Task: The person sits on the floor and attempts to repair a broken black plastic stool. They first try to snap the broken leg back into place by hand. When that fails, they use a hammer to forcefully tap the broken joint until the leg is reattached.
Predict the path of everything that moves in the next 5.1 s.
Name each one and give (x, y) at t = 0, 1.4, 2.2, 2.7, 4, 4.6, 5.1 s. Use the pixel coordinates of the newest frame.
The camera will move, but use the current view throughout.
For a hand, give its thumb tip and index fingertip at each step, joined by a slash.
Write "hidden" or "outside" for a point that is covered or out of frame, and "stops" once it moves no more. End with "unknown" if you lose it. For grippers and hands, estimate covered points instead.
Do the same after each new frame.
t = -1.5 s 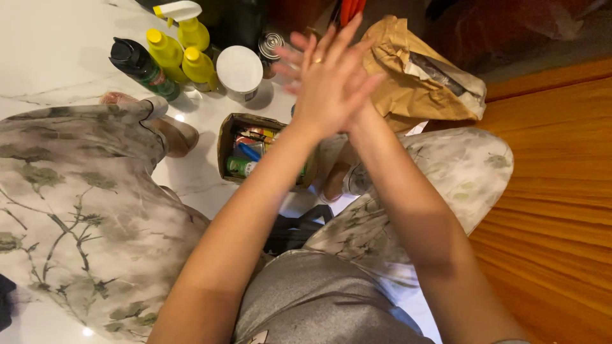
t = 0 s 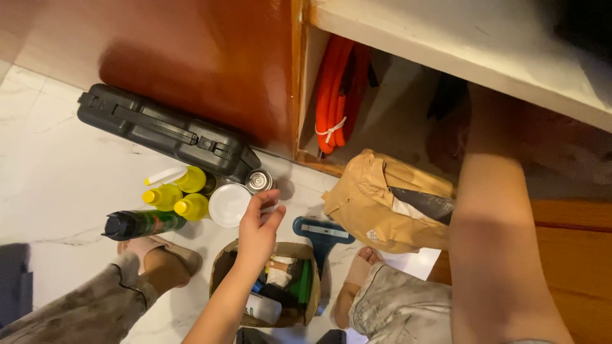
black plastic folding stool: (449, 96) (411, 243) (249, 211) (240, 245) (218, 250) (233, 256) (222, 234)
left hand: (282, 210)/(277, 195) (289, 262)/(297, 253) (220, 201)/(254, 205) (133, 212)/(202, 249) (231, 304)/(220, 243) (239, 339)/(232, 257) (238, 338)/(219, 256)
right hand: (491, 41)/(503, 40) (542, 235)/(549, 238) (258, 279)/(257, 241) (302, 287)/(297, 228) (253, 334)/(244, 261) outside/(257, 258) outside/(258, 252)

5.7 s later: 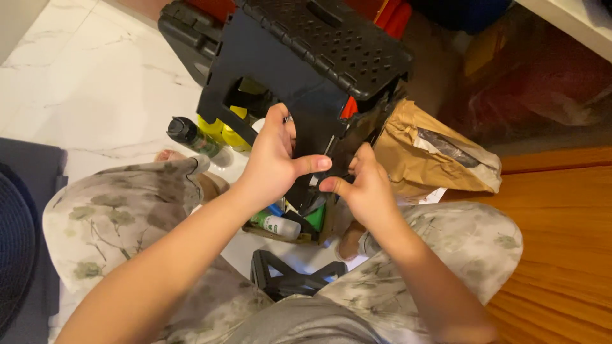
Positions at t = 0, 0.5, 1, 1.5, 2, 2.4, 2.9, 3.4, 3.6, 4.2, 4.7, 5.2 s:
black plastic folding stool: (308, 91) (331, 128) (322, 105) (339, 107) (327, 128) (324, 132) (325, 118) (332, 119) (334, 115) (324, 107) (339, 114) (346, 116)
left hand: (328, 161)/(306, 115) (330, 171)/(327, 131) (329, 155)/(322, 121) (336, 151)/(325, 130) (331, 145)/(309, 150) (336, 148)/(328, 144) (321, 133)/(318, 124) (302, 118)/(304, 131) (308, 117)/(304, 132) (330, 122)/(314, 124) (340, 132)/(326, 136) (337, 114)/(340, 117)
right hand: (317, 184)/(349, 160) (346, 180)/(337, 142) (323, 191)/(332, 143) (337, 182)/(344, 143) (374, 137)/(380, 118) (353, 138)/(352, 133) (374, 141)/(381, 144) (331, 141)/(328, 131) (336, 143)/(342, 129) (358, 127)/(362, 138) (380, 120)/(364, 121) (363, 114)/(365, 126)

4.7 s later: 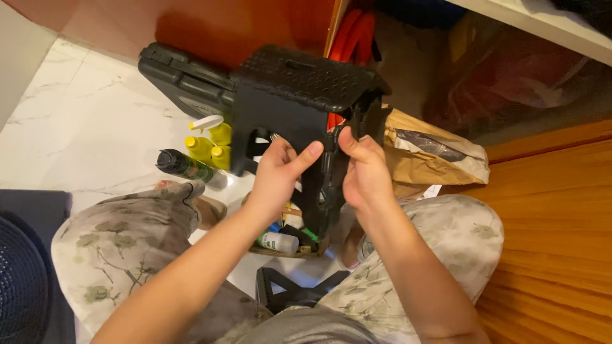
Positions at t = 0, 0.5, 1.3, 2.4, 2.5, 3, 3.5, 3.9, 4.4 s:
black plastic folding stool: (311, 129) (317, 130) (260, 103) (278, 127) (281, 127) (272, 111) (269, 108) (290, 132) (290, 169)
left hand: (315, 146)/(304, 151) (305, 131)/(311, 132) (310, 122)/(274, 120) (306, 174)/(290, 143) (306, 174)/(288, 143) (301, 181)/(274, 145) (299, 176)/(270, 142) (309, 150)/(290, 154) (279, 110)/(268, 130)
right hand: (349, 130)/(336, 131) (334, 126)/(339, 136) (340, 124)/(322, 118) (312, 182)/(320, 149) (311, 182)/(320, 149) (304, 185)/(324, 164) (301, 182)/(326, 161) (318, 144)/(316, 133) (361, 137)/(369, 127)

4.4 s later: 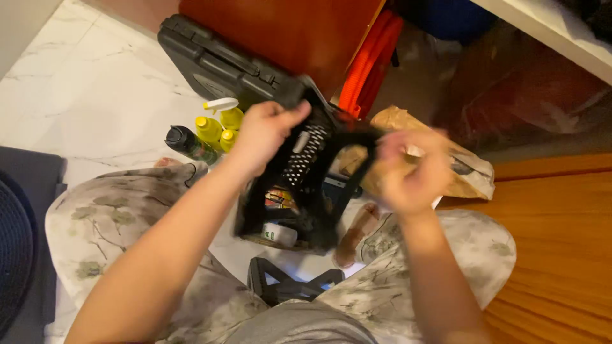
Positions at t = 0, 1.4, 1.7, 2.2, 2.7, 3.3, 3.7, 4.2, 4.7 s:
black plastic folding stool: (306, 167) (336, 144) (332, 136) (318, 137) (310, 119) (341, 97) (363, 103) (313, 117) (323, 165)
left hand: (305, 108)/(290, 126) (263, 97)/(265, 106) (257, 118)/(244, 56) (254, 88)/(216, 37) (264, 105)/(249, 96) (283, 146)/(268, 103) (217, 117)/(271, 107) (313, 220)/(291, 163) (322, 162)/(318, 170)
right hand: (386, 145)/(397, 137) (397, 154)/(395, 159) (413, 148)/(406, 157) (408, 148)/(398, 157) (395, 140)/(388, 121) (347, 179)/(392, 142) (393, 207)/(430, 151) (416, 156)/(426, 113) (342, 188)/(338, 166)

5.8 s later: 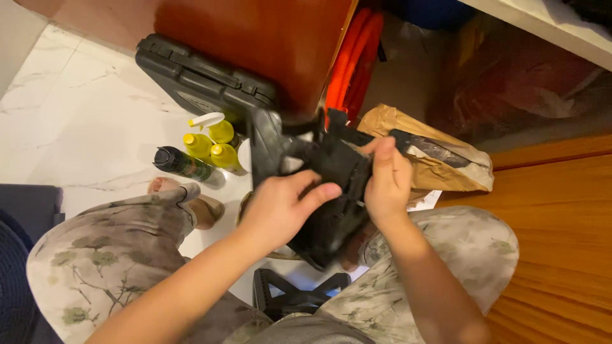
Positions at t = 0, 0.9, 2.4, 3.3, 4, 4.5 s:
black plastic folding stool: (320, 182) (304, 172) (309, 150) (307, 145) (297, 162) (308, 159)
left hand: (332, 192)/(316, 194) (304, 73)/(297, 111) (308, 79)/(307, 97) (290, 74)/(296, 99) (343, 111)/(326, 110) (341, 170)/(305, 136)
right hand: (383, 144)/(362, 156) (337, 108)/(330, 135) (352, 76)/(343, 105) (374, 95)/(353, 127) (352, 106)/(332, 119) (366, 109)/(361, 142)

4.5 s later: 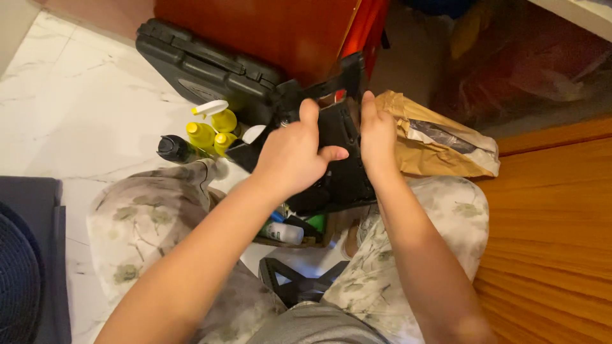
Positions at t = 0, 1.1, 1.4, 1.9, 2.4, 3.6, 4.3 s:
black plastic folding stool: (311, 143) (302, 127) (291, 120) (288, 123) (314, 159) (334, 247) (322, 238)
left hand: (346, 153)/(309, 118) (350, 131)/(315, 115) (350, 122)/(318, 107) (346, 119)/(317, 107) (331, 145)/(296, 107) (319, 276)/(316, 250) (303, 247)/(310, 232)
right hand: (369, 93)/(363, 127) (383, 90)/(349, 103) (381, 80)/(351, 93) (367, 81)/(348, 92) (336, 164)/(349, 115) (328, 271)/(332, 230) (336, 241)/(334, 228)

